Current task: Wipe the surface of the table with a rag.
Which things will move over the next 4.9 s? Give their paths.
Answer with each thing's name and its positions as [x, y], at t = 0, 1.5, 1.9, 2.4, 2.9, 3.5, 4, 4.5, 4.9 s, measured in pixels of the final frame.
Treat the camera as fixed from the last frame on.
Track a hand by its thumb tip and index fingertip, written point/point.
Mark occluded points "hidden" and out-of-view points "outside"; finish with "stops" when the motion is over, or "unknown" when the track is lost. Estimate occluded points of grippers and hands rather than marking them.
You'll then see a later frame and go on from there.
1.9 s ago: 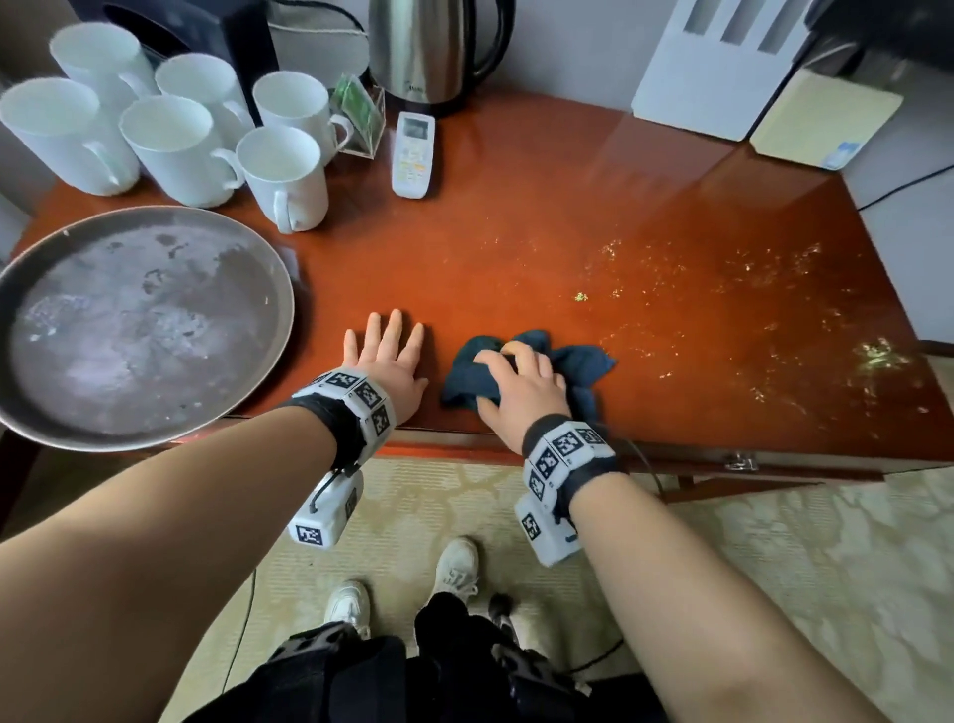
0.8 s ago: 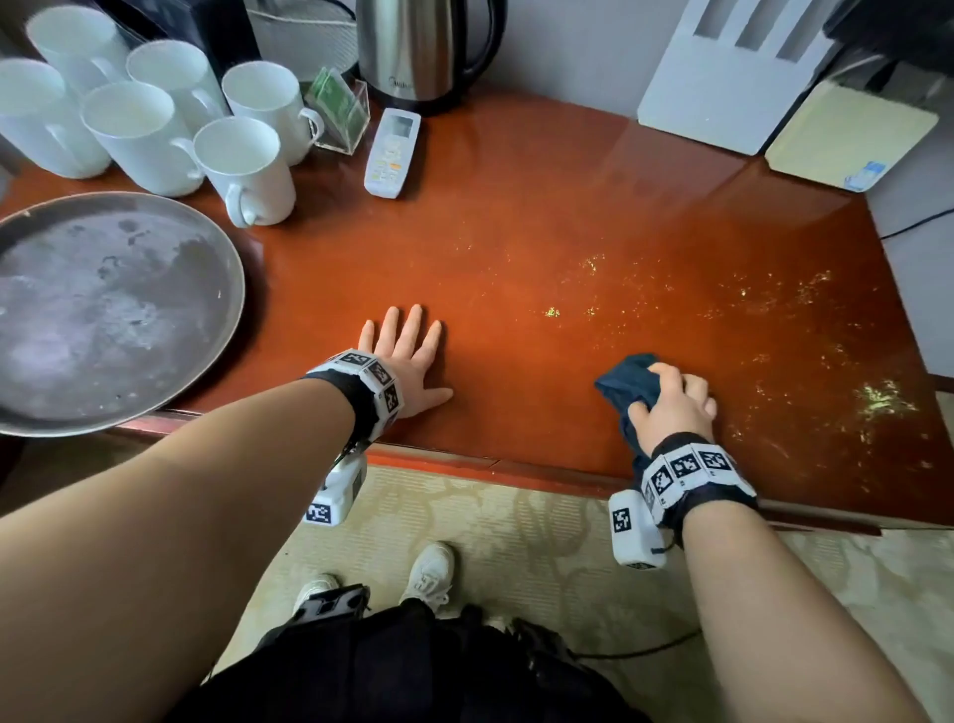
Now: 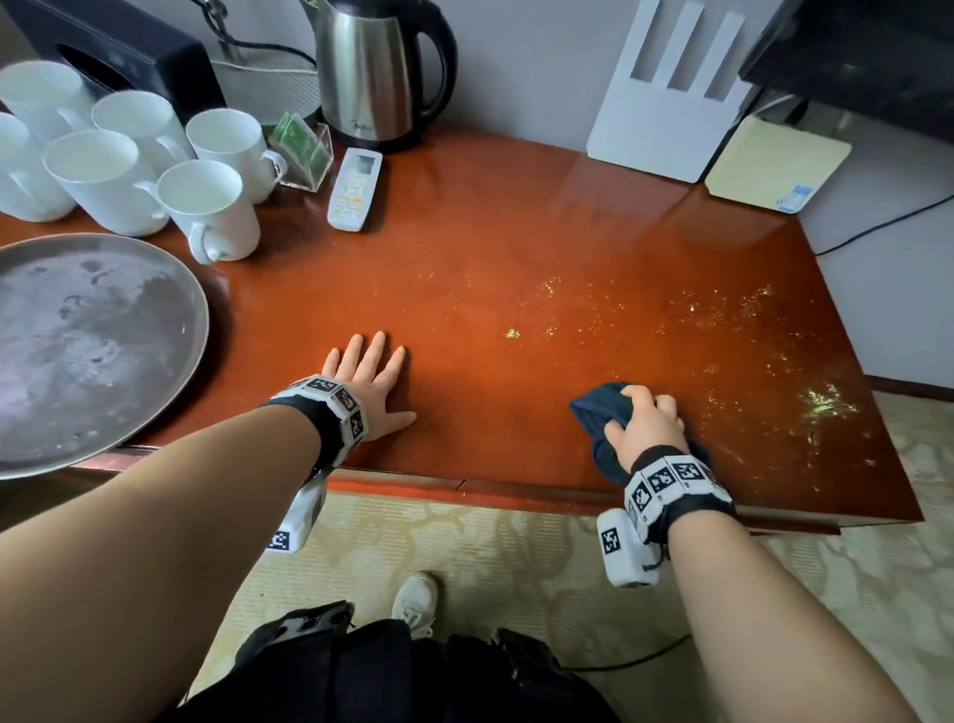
dark teal rag: [614, 422] [424, 281] [462, 318] [464, 323] [463, 312] [642, 434] [546, 379] [633, 423] [579, 428]
left hand: [417, 415]/[402, 347] [394, 375]/[347, 288] [396, 374]/[347, 287] [396, 373]/[348, 286] [409, 383]/[379, 298] [486, 402]/[460, 322] [480, 409]/[460, 323] stops
right hand: [614, 418]/[621, 394] [442, 287]/[428, 266] [473, 311]/[459, 294] [461, 341]/[465, 320] [475, 326]/[467, 305] [622, 451]/[640, 432] [508, 395]/[513, 367] [627, 417]/[635, 396] [568, 452]/[572, 421]

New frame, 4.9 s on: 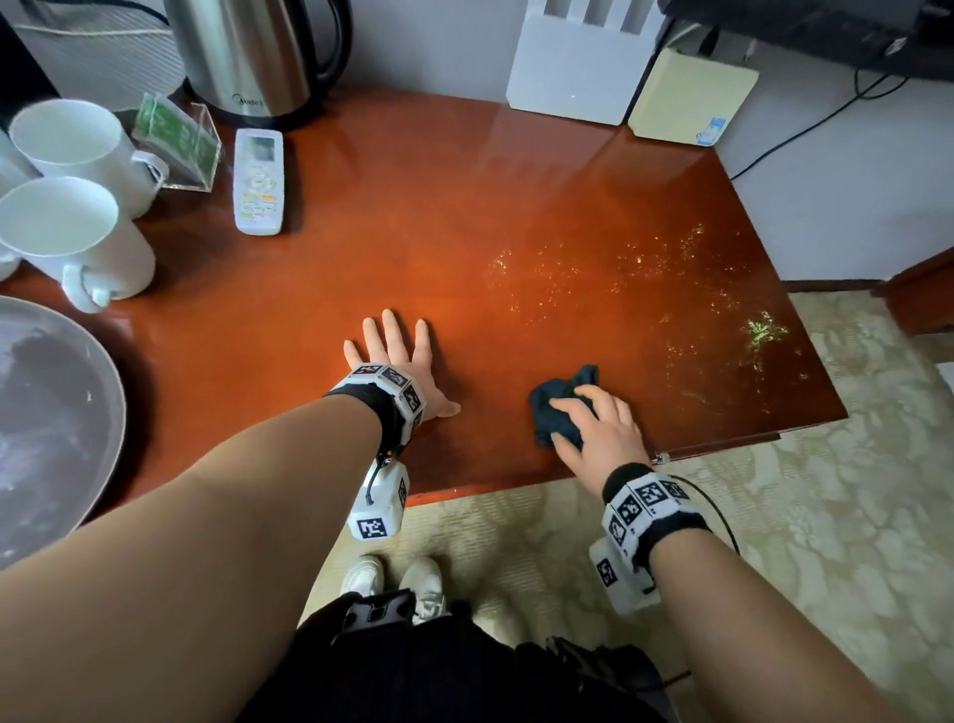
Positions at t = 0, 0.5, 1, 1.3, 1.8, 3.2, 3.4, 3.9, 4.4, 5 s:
dark teal rag: [562, 407] [541, 410] [585, 396] [690, 417] [688, 394] [762, 393] [719, 398] [739, 396] [727, 406] [810, 370]
left hand: [460, 407]/[418, 321] [460, 408]/[417, 320] [492, 394]/[438, 324] [607, 404]/[547, 349] [618, 413]/[559, 359] [654, 430]/[594, 365] [655, 429]/[594, 365] [654, 429]/[595, 365] [676, 427]/[627, 355] [692, 424]/[647, 355]
right hand: [557, 433]/[553, 400] [538, 435]/[534, 401] [587, 421]/[570, 390] [697, 432]/[676, 406] [693, 421]/[675, 391] [784, 369]/[764, 341] [772, 382]/[751, 348] [734, 404]/[712, 381] [740, 405]/[710, 368] [829, 364]/[815, 336]

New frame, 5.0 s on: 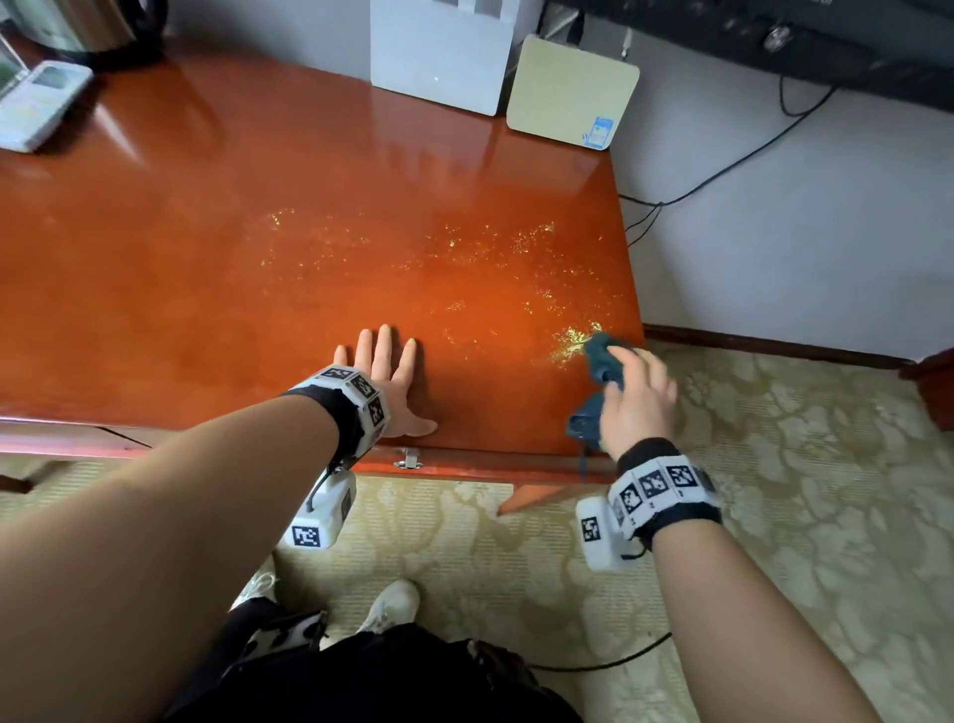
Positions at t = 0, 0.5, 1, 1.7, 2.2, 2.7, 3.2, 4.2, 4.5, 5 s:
dark teal rag: [599, 388] [633, 400] [531, 392] [598, 386] [475, 375] [445, 350] [586, 359] [656, 302] [610, 353] [542, 304]
left hand: [437, 425]/[410, 339] [437, 425]/[411, 340] [436, 425]/[410, 340] [437, 425]/[410, 340] [392, 389]/[372, 300] [395, 388]/[377, 297] [480, 391]/[420, 318] [500, 405]/[435, 330] [500, 404]/[435, 329] [497, 388]/[431, 315]
right hand: [617, 382]/[613, 348] [653, 394]/[651, 369] [580, 379]/[574, 325] [594, 386]/[599, 359] [458, 358]/[461, 316] [410, 352]/[403, 306] [587, 349]/[559, 310] [679, 282]/[675, 258] [636, 319]/[633, 285] [553, 305]/[537, 268]

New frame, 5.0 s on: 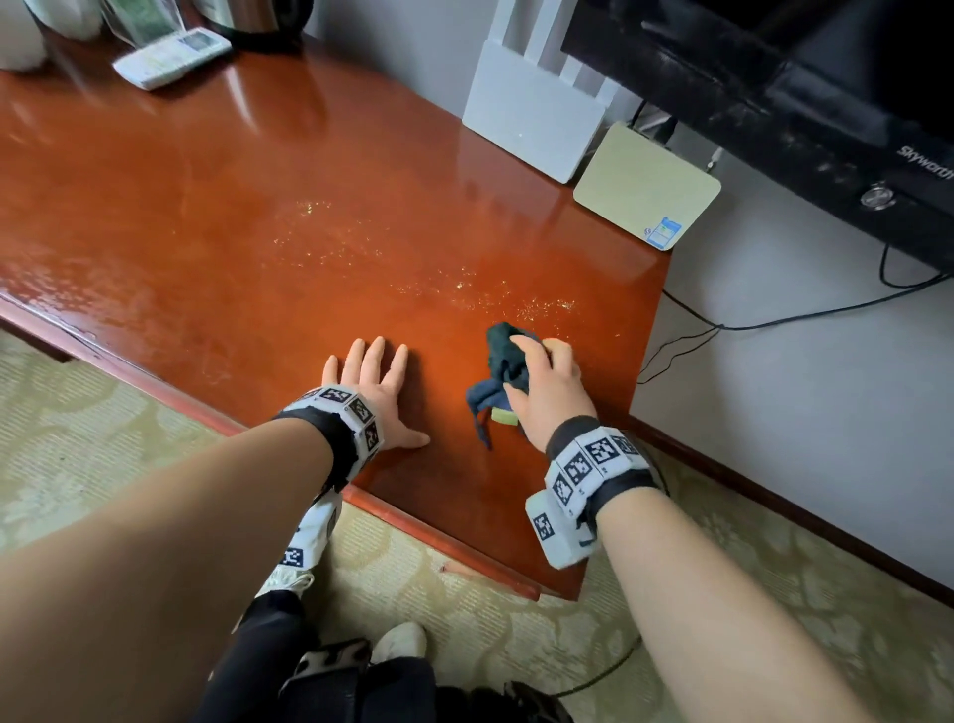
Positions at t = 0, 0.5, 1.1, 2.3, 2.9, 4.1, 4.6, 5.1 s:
dark teal rag: [507, 376] [631, 402] [567, 469] [539, 451] [509, 383] [225, 193] [370, 202] [266, 193]
left hand: [430, 441]/[400, 344] [434, 421]/[393, 327] [434, 422]/[391, 328] [433, 420]/[395, 330] [325, 332]/[289, 251] [212, 263]/[177, 194] [210, 254]/[178, 192] [207, 256]/[177, 192]
right hand: [516, 380]/[518, 338] [642, 413]/[649, 381] [589, 490]/[558, 448] [602, 473]/[611, 427] [516, 364]/[521, 357] [248, 205]/[218, 172] [373, 202]/[381, 179] [278, 215]/[244, 188]

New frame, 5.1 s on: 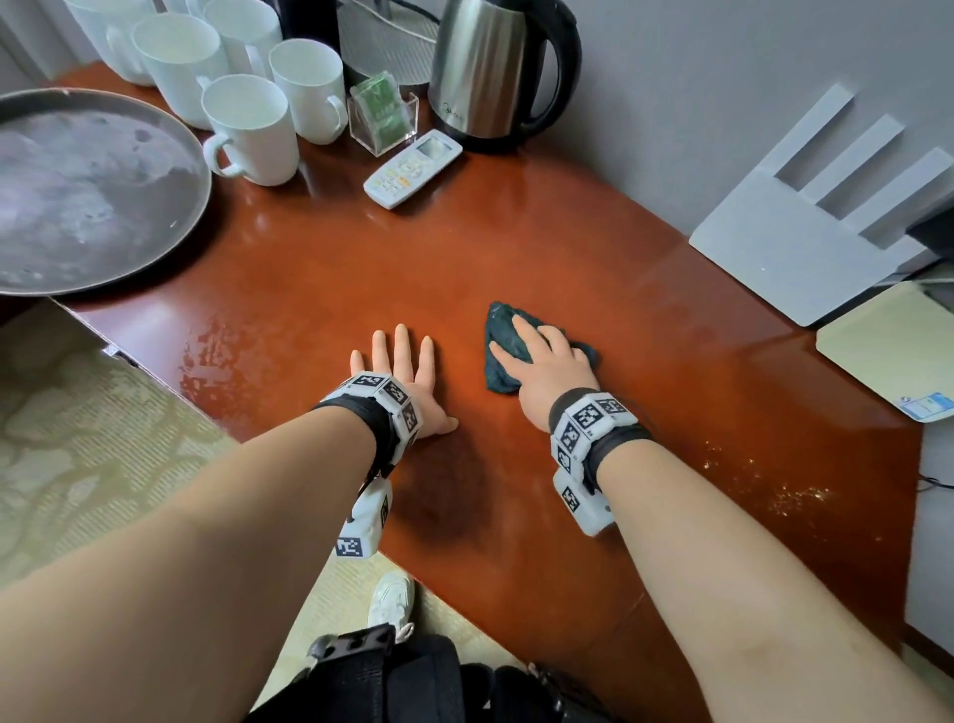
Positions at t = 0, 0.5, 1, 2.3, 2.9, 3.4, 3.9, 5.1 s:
dark teal rag: [517, 349] [621, 377] [784, 504] [917, 538] [818, 526] [903, 606] [855, 655] outside
left hand: [458, 421]/[425, 338] [453, 405]/[430, 341] [639, 500]/[614, 425] [716, 585]/[679, 457] [716, 585]/[678, 457] [701, 580]/[680, 464] [655, 598]/[647, 489] [600, 638]/[613, 542]
right hand: [530, 378]/[491, 338] [613, 410]/[590, 360] [803, 508]/[776, 466] [944, 546]/[942, 506] [780, 530]/[796, 482] [908, 608]/[901, 570] [826, 667]/[817, 606] outside

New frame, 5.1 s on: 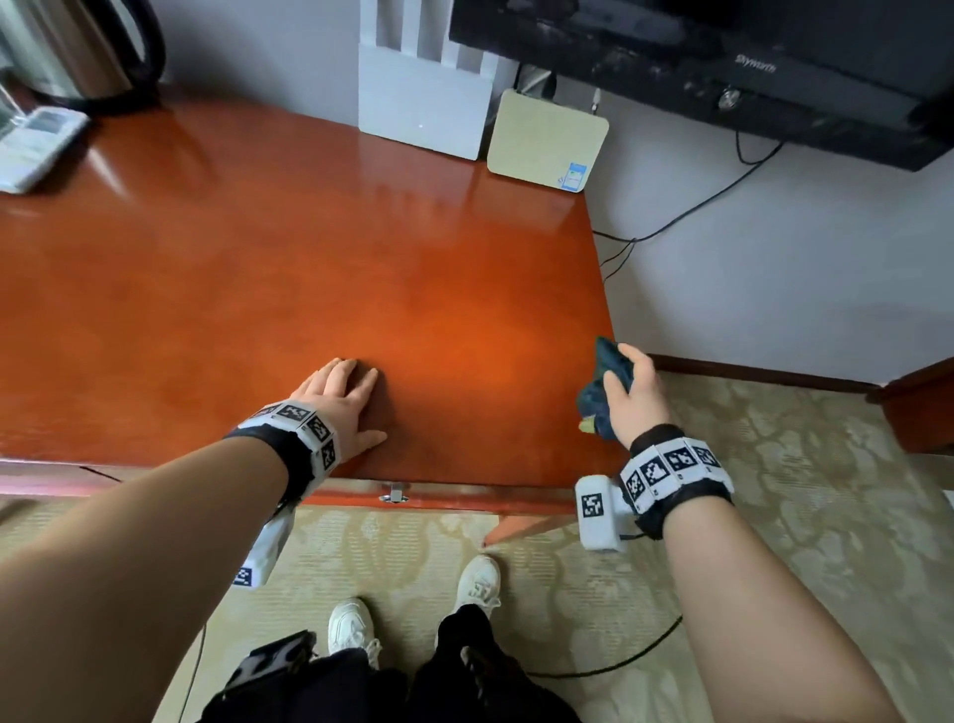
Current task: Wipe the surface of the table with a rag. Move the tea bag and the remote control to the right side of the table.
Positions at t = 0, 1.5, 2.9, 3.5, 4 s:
dark teal rag: [605, 388] [106, 451] outside outside outside
left hand: [389, 428]/[374, 361] outside outside outside outside
right hand: [611, 374]/[618, 347] [92, 437]/[48, 409] outside outside outside

